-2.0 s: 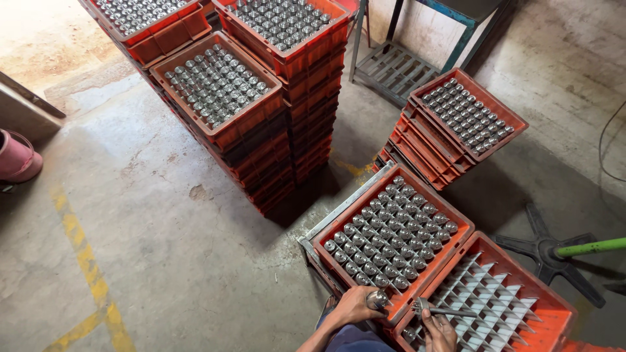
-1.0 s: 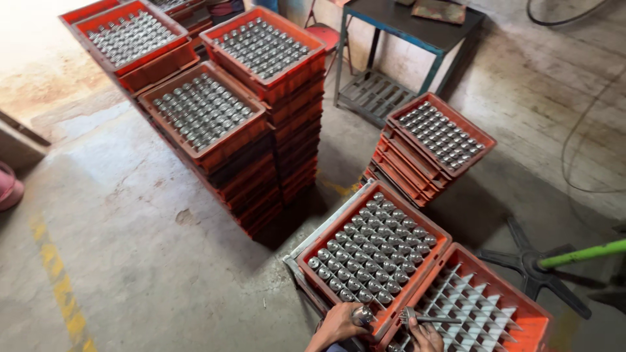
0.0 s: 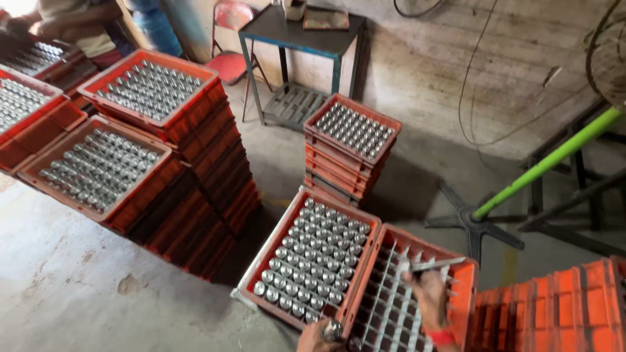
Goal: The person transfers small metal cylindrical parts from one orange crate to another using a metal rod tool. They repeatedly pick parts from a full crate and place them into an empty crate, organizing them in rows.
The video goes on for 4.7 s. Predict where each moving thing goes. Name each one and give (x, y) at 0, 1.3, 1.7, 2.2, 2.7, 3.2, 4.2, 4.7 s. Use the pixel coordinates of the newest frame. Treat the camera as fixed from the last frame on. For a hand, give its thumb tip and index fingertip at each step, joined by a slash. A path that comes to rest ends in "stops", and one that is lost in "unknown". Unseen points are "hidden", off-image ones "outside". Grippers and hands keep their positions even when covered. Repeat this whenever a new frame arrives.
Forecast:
metal rod tool with round pronged head: (430, 265) (409, 314) (409, 314) (419, 308) (418, 317) (407, 322) (413, 330) (414, 336)
small steel cylindrical part: (333, 330) (344, 343) (346, 343) (345, 343) (346, 345) (347, 343) (353, 344) outside
left hand: (344, 341)/(336, 326) outside/(345, 339) outside/(346, 340) outside/(347, 337) outside/(348, 335) outside/(350, 333) outside/(354, 340) outside/(361, 349)
right hand: (405, 275)/(412, 269) (391, 328)/(393, 314) (391, 328)/(393, 314) (400, 320)/(403, 306) (398, 333)/(400, 318) (392, 340)/(392, 324) (396, 342)/(398, 331) (397, 347)/(398, 336)

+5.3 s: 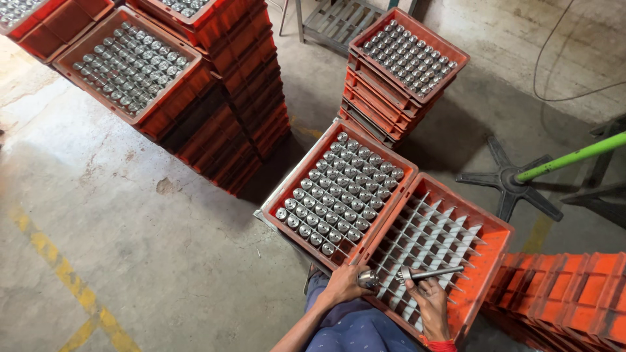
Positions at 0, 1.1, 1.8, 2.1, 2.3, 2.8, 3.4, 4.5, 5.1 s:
metal rod tool with round pronged head: (426, 274) (410, 262) (422, 275) (430, 290) (433, 295) (412, 300) (432, 311) (431, 307) (441, 308)
small steel cylindrical part: (368, 280) (351, 270) (364, 281) (366, 274) (376, 285) (384, 301) (375, 291) stops
small steel cylindrical part: (354, 235) (354, 235) (354, 235) (354, 235) (354, 235) (354, 235) (354, 235) (387, 308) (365, 278)
left hand: (373, 293)/(369, 270) (357, 284)/(354, 270) (370, 296)/(367, 274) (383, 292)/(376, 290) (384, 296)/(381, 285) (382, 313)/(380, 294) (348, 289)/(357, 284) (389, 317)/(385, 304) (358, 291)/(368, 280)
right hand: (406, 281)/(410, 272) (390, 269)/(394, 261) (402, 283)/(405, 272) (410, 299)/(412, 286) (412, 304)/(418, 286) (391, 312)/(397, 296) (409, 310)/(415, 301) (405, 317)/(413, 301) (420, 310)/(427, 300)

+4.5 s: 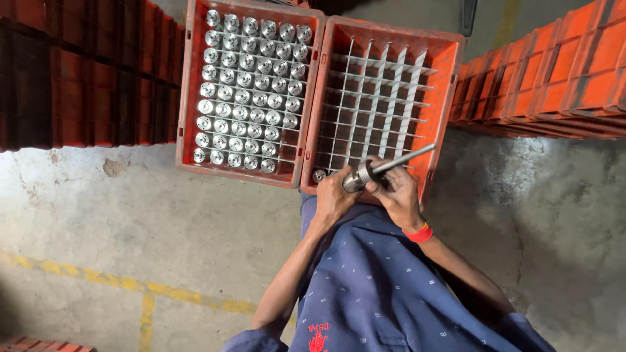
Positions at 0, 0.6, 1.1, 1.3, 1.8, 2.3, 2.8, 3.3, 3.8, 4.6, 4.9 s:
metal rod tool with round pronged head: (391, 163) (410, 152) (401, 142) (401, 139) (407, 135) (408, 133) (407, 131) (408, 131) (407, 129) (405, 124) (401, 128)
small steel cylindrical part: (353, 182) (326, 161) (328, 150) stops
left hand: (359, 188)/(352, 178) (326, 175)/(331, 160) (290, 140)/(282, 131) stops
right hand: (368, 186)/(372, 166) (390, 164)/(394, 151) (385, 149)/(387, 141) (385, 146)/(387, 141) (390, 143)/(392, 138) (391, 140)/(392, 136) (390, 138)/(391, 133) (391, 139)/(391, 132) (390, 135)/(391, 128) (389, 131)/(391, 127) (383, 136)/(385, 131)

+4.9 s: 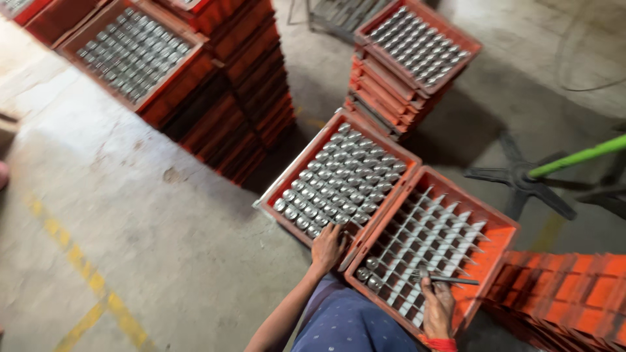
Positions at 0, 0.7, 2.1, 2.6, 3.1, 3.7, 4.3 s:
right hand: (424, 277)/(426, 273) (424, 273)/(426, 269) (425, 276)/(428, 274) (423, 277)/(427, 274) (420, 273)/(423, 270) (422, 265)/(426, 257) (422, 268)/(424, 262)

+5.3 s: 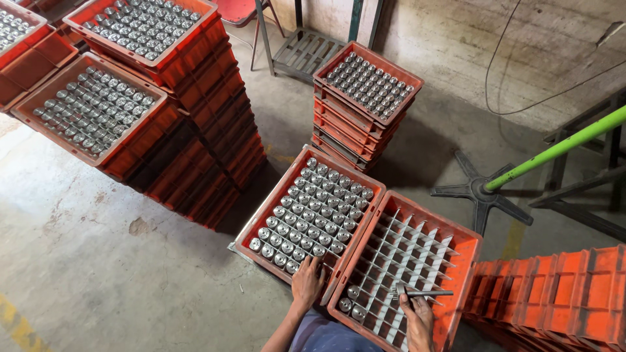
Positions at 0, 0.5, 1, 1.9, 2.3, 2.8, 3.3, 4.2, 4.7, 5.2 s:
metal rod tool with round pronged head: (419, 292) (420, 294) (423, 304) (411, 300) (407, 309) (416, 326) (433, 347) (412, 322) (419, 328) (428, 346)
small steel cylindrical part: (336, 247) (336, 247) (336, 247) (338, 243) (362, 312) (367, 329) (367, 308) stops
small steel cylindrical part: (343, 236) (343, 236) (343, 236) (343, 236) (343, 236) (343, 236) (343, 236) (374, 323) (364, 325) (359, 286)
left hand: (323, 269)/(318, 258) (323, 269)/(318, 259) (324, 269)/(319, 263) (354, 251)/(346, 254) (367, 325)/(365, 310) (369, 350)/(364, 321) (324, 264)/(333, 253) (373, 341)/(366, 323) (362, 346)/(355, 312) (331, 259)/(337, 252)
right hand: (401, 291)/(402, 286) (401, 292)/(404, 290) (403, 303)/(404, 298) (394, 301)/(396, 295) (386, 322)/(392, 305) (399, 337)/(401, 322) (409, 348)/(417, 336) (387, 333)/(394, 317) (398, 334)/(401, 321) (404, 344)/(410, 334)

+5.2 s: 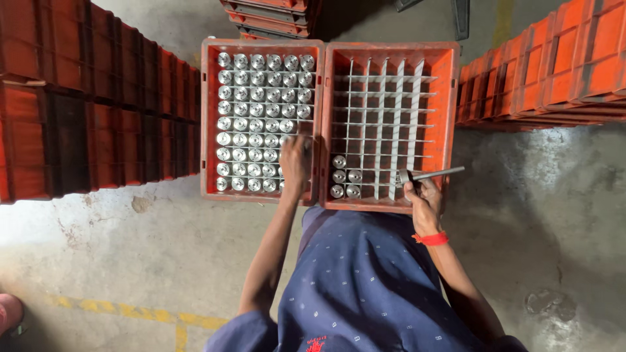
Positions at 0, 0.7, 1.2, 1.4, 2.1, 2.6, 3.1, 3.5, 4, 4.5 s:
metal rod tool with round pronged head: (426, 175) (408, 179) (395, 181) (397, 181) (439, 167) (424, 185) (400, 168) (391, 180) (427, 142) (416, 144)
small steel cylindrical part: (303, 111) (301, 137) (366, 199) (371, 204) (353, 162) stops
small steel cylindrical part: (304, 96) (304, 96) (304, 96) (304, 96) (304, 96) (306, 94) (337, 165) (364, 199) (363, 177) (371, 177)
left hand: (306, 145)/(308, 135) (322, 141)/(319, 142) (371, 210)/(367, 191) (376, 217)/(374, 203) (338, 174)/(351, 159) (305, 100)/(303, 80) (353, 171)/(345, 165) (371, 210)/(368, 193) (365, 186)/(372, 174) (316, 152)/(311, 153)
right hand: (404, 184)/(407, 173) (386, 189)/(389, 177) (379, 204)/(379, 185) (384, 204)/(381, 187) (416, 177)/(420, 169) (402, 193)/(405, 183) (381, 184)/(382, 170) (377, 204)/(374, 184) (405, 148)/(405, 140) (393, 151)/(395, 140)

